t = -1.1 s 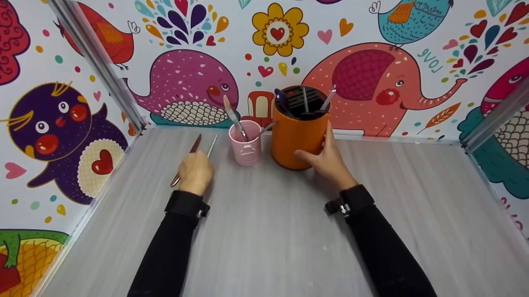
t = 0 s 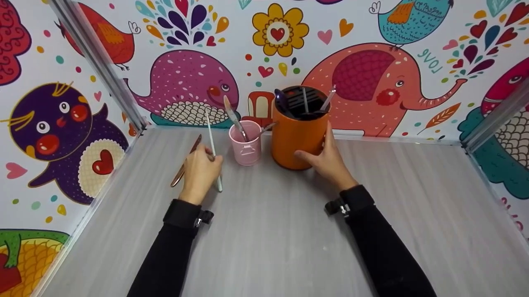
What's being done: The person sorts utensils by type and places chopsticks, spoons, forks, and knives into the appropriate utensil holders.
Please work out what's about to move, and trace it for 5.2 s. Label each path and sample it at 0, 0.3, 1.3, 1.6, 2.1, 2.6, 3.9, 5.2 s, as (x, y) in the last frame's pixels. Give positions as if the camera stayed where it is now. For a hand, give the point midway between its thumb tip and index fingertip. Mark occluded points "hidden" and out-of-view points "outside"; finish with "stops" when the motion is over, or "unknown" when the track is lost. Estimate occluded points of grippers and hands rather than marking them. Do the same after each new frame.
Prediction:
pale green chopstick: (213, 149) (218, 129) (276, 81) (296, 85) (306, 92) (307, 93) (303, 98) (303, 98)
left hand: (215, 158) (224, 142) (284, 92) (300, 93) (308, 97) (308, 103) (296, 134) (244, 156)

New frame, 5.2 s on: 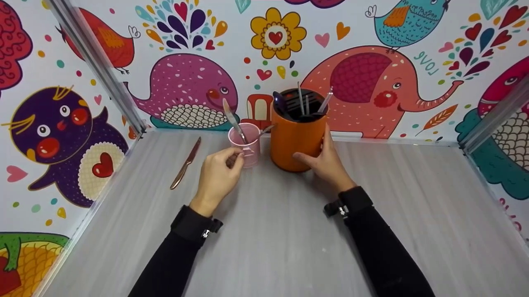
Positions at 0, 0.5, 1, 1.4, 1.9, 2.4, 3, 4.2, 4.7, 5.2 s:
copper knife: (187, 163) (187, 163) (188, 162) (195, 161) (206, 155) (214, 147) (227, 130) (242, 128) (244, 132) hidden
left hand: (243, 158) (198, 165) (183, 174) (188, 174) (201, 163) (209, 153) (225, 135) (245, 139) (246, 145) unknown
right hand: (308, 138) (307, 139) (308, 138) (309, 139) (315, 140) (295, 170) (263, 165) (248, 149) (251, 151) unknown

